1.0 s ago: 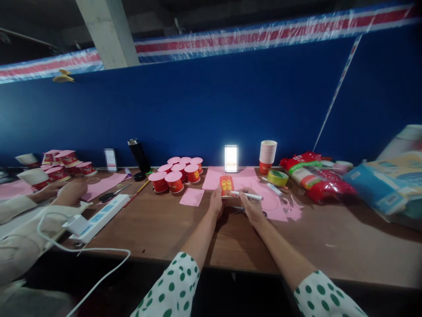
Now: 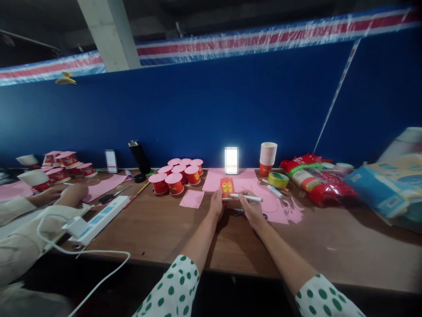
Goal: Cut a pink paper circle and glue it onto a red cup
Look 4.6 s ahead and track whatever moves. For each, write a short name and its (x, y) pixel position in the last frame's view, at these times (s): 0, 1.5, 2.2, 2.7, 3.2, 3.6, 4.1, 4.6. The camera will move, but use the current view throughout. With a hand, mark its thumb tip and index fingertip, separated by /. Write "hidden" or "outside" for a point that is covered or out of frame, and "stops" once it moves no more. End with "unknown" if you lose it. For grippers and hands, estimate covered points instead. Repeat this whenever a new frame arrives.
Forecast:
right hand: (239, 193)/(238, 196) (239, 194)/(238, 196) (240, 193)/(240, 195) (240, 193)/(240, 196) (241, 190)/(241, 194) (242, 190)/(241, 195) (249, 187)/(248, 196) (248, 187)/(248, 199)

